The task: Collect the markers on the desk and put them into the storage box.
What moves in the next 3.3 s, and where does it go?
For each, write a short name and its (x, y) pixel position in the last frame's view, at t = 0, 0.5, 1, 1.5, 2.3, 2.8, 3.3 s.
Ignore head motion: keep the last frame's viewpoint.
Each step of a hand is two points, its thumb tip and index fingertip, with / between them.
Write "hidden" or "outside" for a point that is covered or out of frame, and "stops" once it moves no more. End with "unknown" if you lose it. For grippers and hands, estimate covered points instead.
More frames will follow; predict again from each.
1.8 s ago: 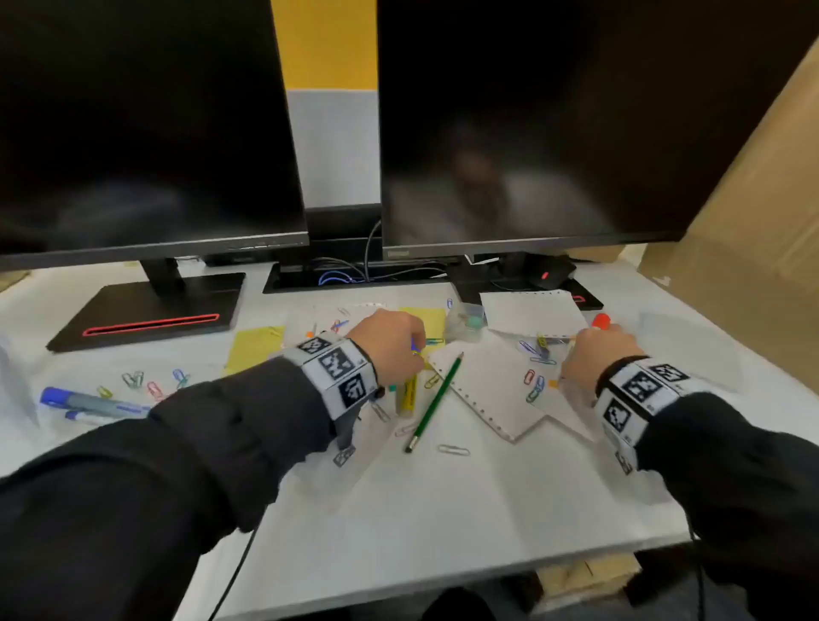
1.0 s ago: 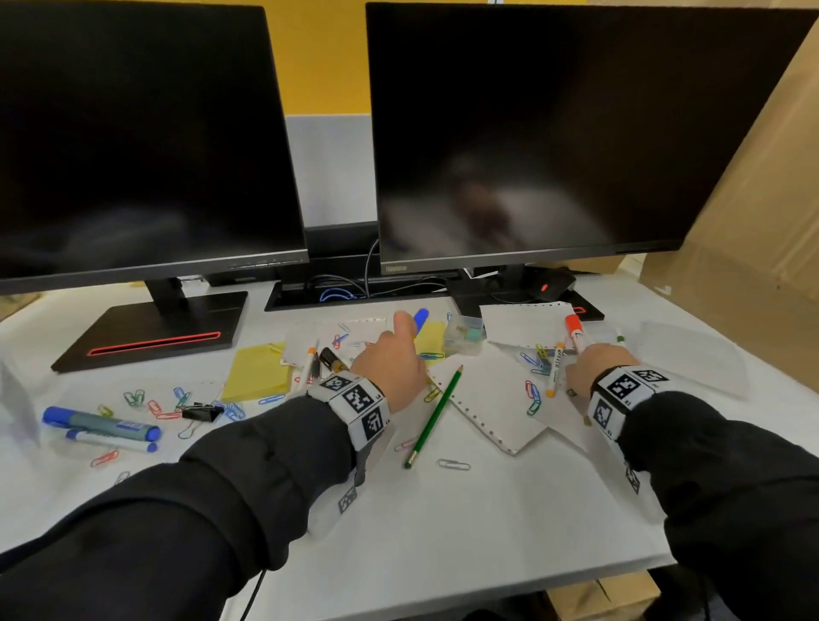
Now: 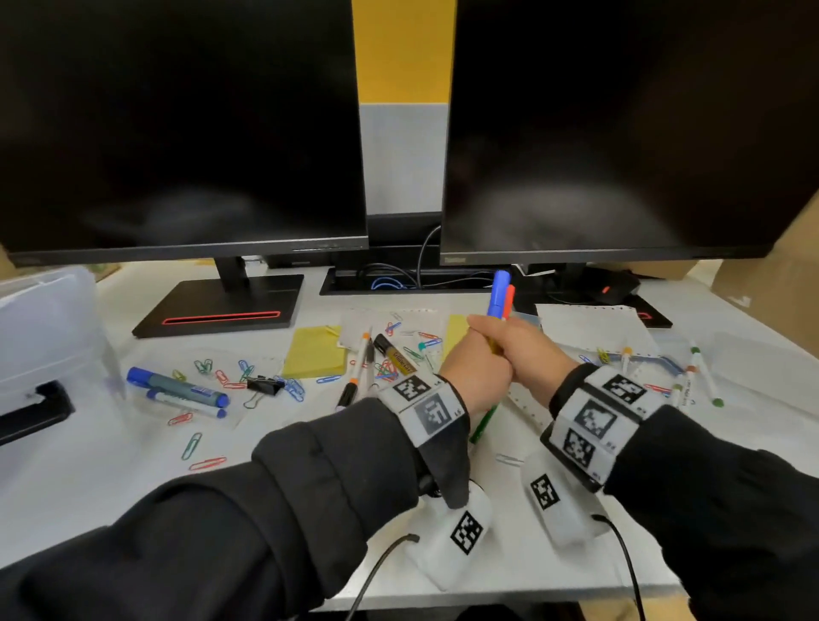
yellow marker with blue cap: (496, 307) (526, 338) (498, 348) (451, 302) (335, 362) (336, 350) (386, 301)
white marker with red cap: (508, 305) (515, 351) (485, 359) (438, 316) hidden hidden (371, 294)
gold marker with black cap: (394, 356) (397, 367) (412, 363) (430, 359) hidden hidden (335, 360)
white and purple marker with black cap: hidden hidden hidden (321, 441) (313, 457) (351, 442) (318, 339)
thick blue marker: (178, 388) (178, 388) (178, 388) (208, 401) (248, 418) (254, 401) (313, 339)
left hand: (503, 348)/(505, 333) (434, 376)/(419, 365) (461, 350)/(433, 323) (275, 352)/(274, 343) (233, 377)/(216, 377) (249, 364)/(222, 361) (310, 303)/(331, 308)
right hand: (463, 314)/(474, 338) (489, 319)/(499, 334) (439, 322)/(446, 346) (407, 329)/(416, 328) (306, 407)/(330, 395) (319, 399)/(334, 371) (301, 307)/(311, 319)

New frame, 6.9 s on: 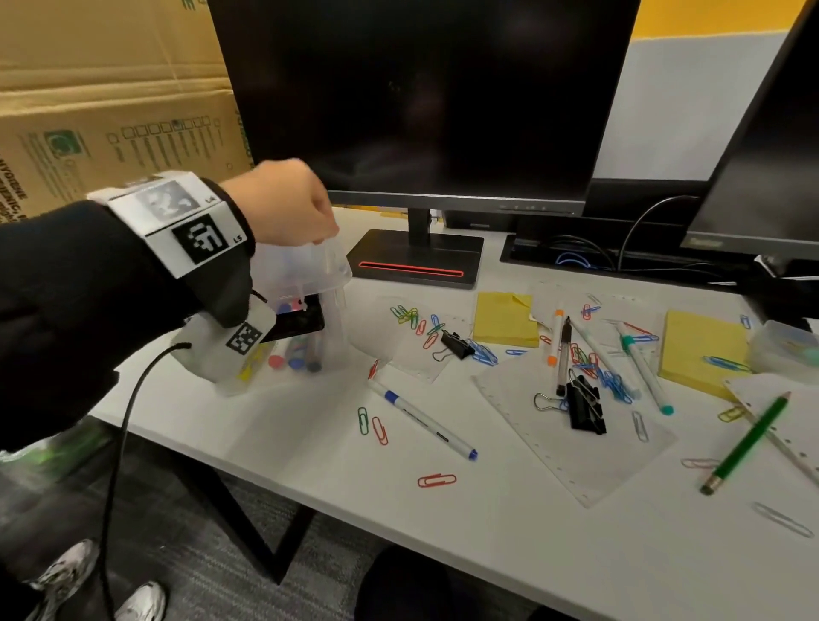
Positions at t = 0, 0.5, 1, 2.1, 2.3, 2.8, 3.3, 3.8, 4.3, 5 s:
thin white pen with blue band: (424, 420) (443, 393) (473, 350) (559, 296) (580, 324) (591, 329) (564, 300) (689, 303) (725, 311) outside
green pencil: (746, 443) (746, 443) (725, 457) (627, 312) (609, 327) (602, 344) (648, 346) (705, 348) (718, 386) (783, 432)
thin white pen with orange band: (555, 337) (555, 337) (555, 337) (578, 279) (575, 272) (565, 252) (556, 231) (653, 237) (702, 226) (810, 247)
thin white pen with teal band: (642, 368) (642, 368) (642, 368) (627, 289) (630, 284) (638, 272) (646, 259) (664, 264) (710, 279) outside
black and clear pen: (564, 355) (564, 355) (564, 355) (564, 355) (593, 370) (583, 347) (573, 323) hidden hidden hidden
thin white pen with gray tip: (599, 352) (599, 352) (599, 352) hidden hidden hidden (667, 265) (708, 277) (744, 270) hidden

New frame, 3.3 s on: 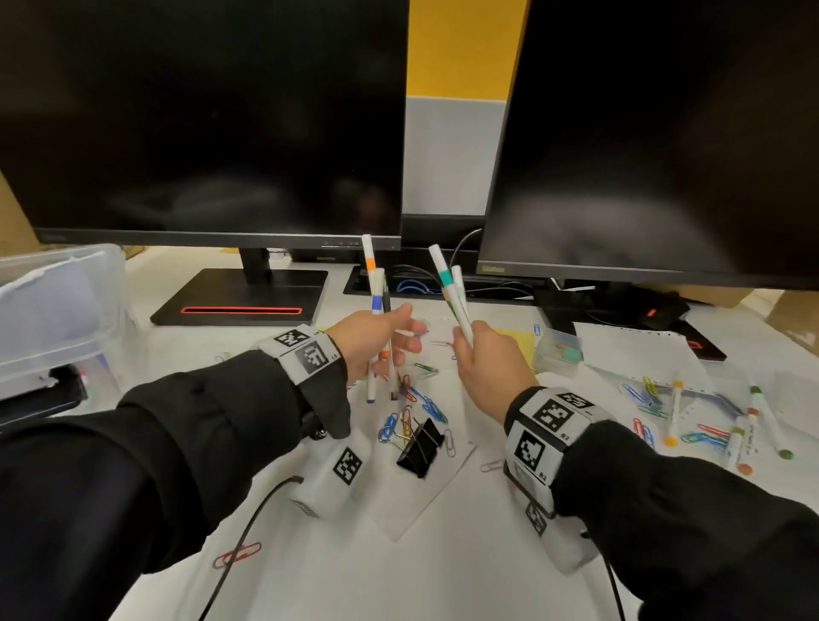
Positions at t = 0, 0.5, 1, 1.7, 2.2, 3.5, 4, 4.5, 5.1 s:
thin white pen with blue band: (375, 333) (469, 326) (491, 331) (560, 333) (507, 323) (421, 308) (423, 309) (422, 322) (354, 307)
green pencil: (459, 363) (495, 360) (507, 392) (553, 422) (526, 410) (436, 384) (442, 394) (426, 411) (422, 486)
thin white pen with orange band: (371, 266) (447, 268) (478, 258) (548, 272) (488, 247) (403, 236) (414, 227) (408, 243) (303, 244)
thin white pen with teal band: (449, 287) (458, 291) (491, 301) (565, 317) (510, 307) (430, 302) (437, 297) (442, 307) (366, 295)
thin white pen with gray tip: (461, 292) (485, 301) (507, 294) hidden hidden hidden hidden hidden hidden
thin white pen with brown band: (749, 442) (749, 442) (697, 396) (621, 329) (553, 367) (452, 308) (454, 298) (438, 304) (419, 311)
thin white pen with yellow band: (674, 412) (674, 412) (674, 412) (674, 412) (674, 412) (613, 367) (552, 356) (467, 341) (438, 320)
thin white pen with green band: (770, 421) (770, 421) (770, 421) (770, 421) hidden (603, 364) (554, 304) (459, 324) (380, 297)
left hand: (411, 300)/(427, 330) (511, 321)/(506, 343) (537, 300)/(528, 338) (637, 338)/(619, 361) (553, 328)/(553, 339) (472, 312)/(465, 324) (477, 296)/(478, 325) (493, 334)/(476, 347) (408, 299)/(399, 309)
right hand: (450, 327)/(458, 337) (484, 365)/(477, 366) (711, 432)/(730, 434) (621, 359)/(612, 358) (726, 368)/(726, 385) (625, 400)/(654, 395) (550, 350)/(544, 367) (456, 373)/(456, 398) (429, 500)/(424, 468)

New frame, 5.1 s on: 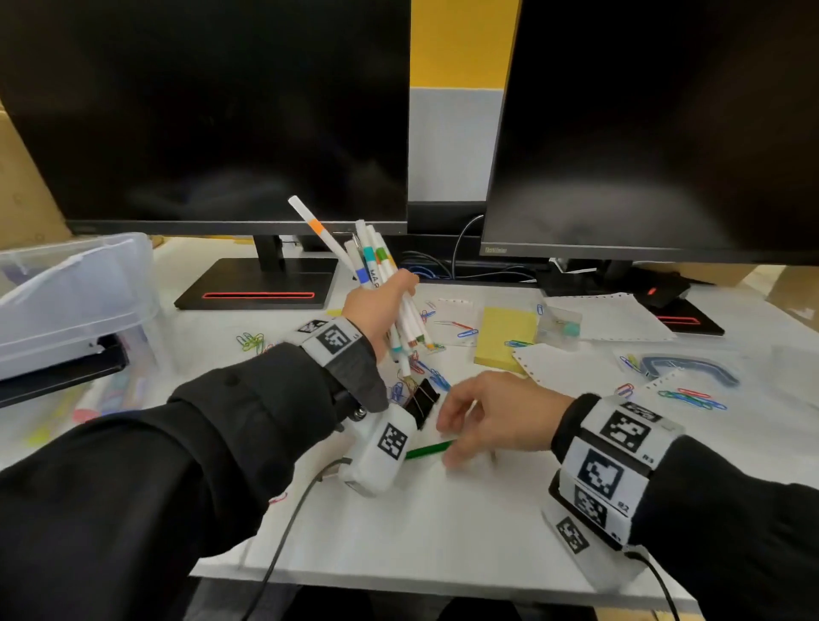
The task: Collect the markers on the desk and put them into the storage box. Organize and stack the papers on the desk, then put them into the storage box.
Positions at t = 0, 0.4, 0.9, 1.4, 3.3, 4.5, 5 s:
thin white pen with blue band: (366, 284) (380, 291) (441, 305) hidden hidden hidden hidden
green pencil: (431, 449) (423, 414) (462, 379) (468, 394) hidden hidden hidden
thin white pen with orange band: (317, 228) (369, 211) (439, 225) (520, 227) hidden hidden hidden
thin white pen with teal band: (376, 275) (398, 278) (458, 294) (498, 288) hidden hidden hidden
thin white pen with yellow band: (444, 291) (426, 278) hidden hidden hidden hidden hidden
thin white pen with green band: (390, 271) (403, 285) hidden hidden hidden hidden hidden
left hand: (416, 275)/(408, 286) (444, 297)/(439, 308) (507, 331)/(505, 329) (519, 339)/(517, 335) unknown
right hand: (437, 454)/(432, 428) (462, 405)/(463, 405) (460, 290)/(446, 304) (465, 266)/(467, 289) unknown

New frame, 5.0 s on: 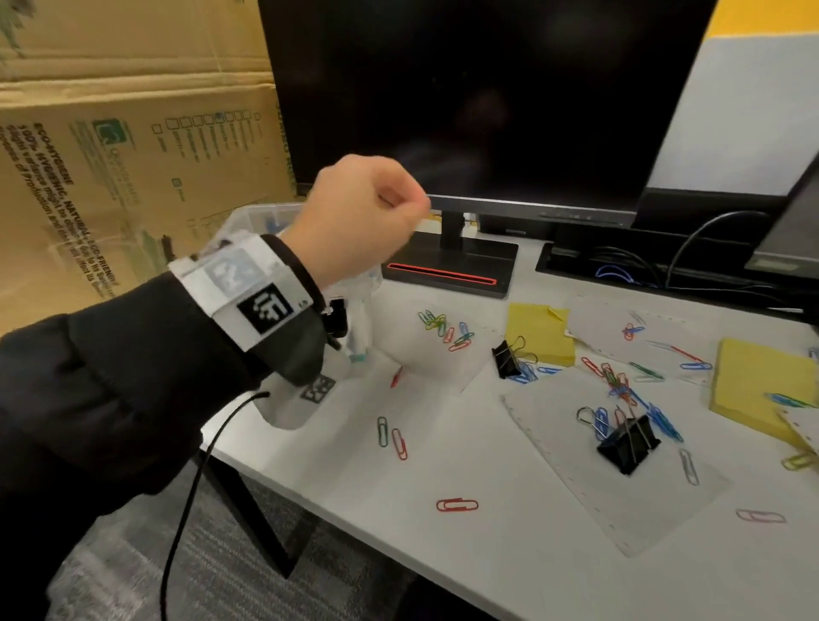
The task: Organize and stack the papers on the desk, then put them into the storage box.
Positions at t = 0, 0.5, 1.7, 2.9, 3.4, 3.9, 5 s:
white punched paper sheet: (435, 343) hidden (496, 368) (622, 399) (650, 455) (705, 472) hidden
white punched paper sheet: (614, 461) (614, 461) (652, 401) (676, 379) (671, 345) (724, 357) (662, 284)

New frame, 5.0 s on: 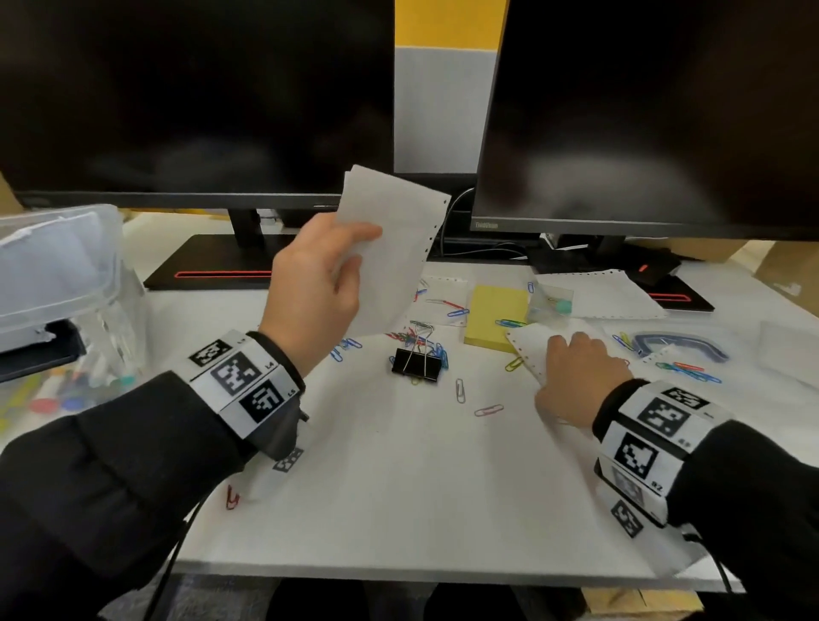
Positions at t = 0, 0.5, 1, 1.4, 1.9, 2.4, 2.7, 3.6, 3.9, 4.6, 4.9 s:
white punched paper sheet: hidden hidden hidden hidden (435, 361) (414, 367) (423, 371) (479, 380) (477, 384) (451, 366) (466, 380)
white punched paper sheet: (388, 250) (430, 266) (426, 248) hidden hidden hidden hidden hidden hidden hidden hidden
creased white punched paper sheet: (544, 348) (550, 342) (503, 279) (493, 283) (461, 251) (436, 265) (458, 272) (500, 278) (503, 289) (459, 268) (473, 280)
white punched paper sheet: (667, 384) (667, 384) (667, 384) (667, 384) (673, 379) (677, 340) (556, 326) (523, 289) (526, 301) (483, 276) (499, 287)
left hand: (352, 252)/(367, 222) (392, 281)/(416, 267) (446, 307)/(419, 245) (455, 293)/(447, 268) (424, 254)/(402, 240) (408, 264)/(398, 150) (417, 264)/(454, 229) (490, 269)/(505, 186) (489, 278)/(500, 219) (433, 253)/(452, 230) (445, 263)/(460, 251)
right hand: (540, 385)/(554, 349) (563, 340)/(556, 334) (535, 294)/(531, 284) (533, 275)/(536, 277) (614, 417)/(619, 356) (604, 341)/(583, 308) (589, 282)/(574, 289) (706, 353)/(760, 320) (703, 363)/(711, 362) (711, 395)/(725, 376) (722, 390)/(737, 371)

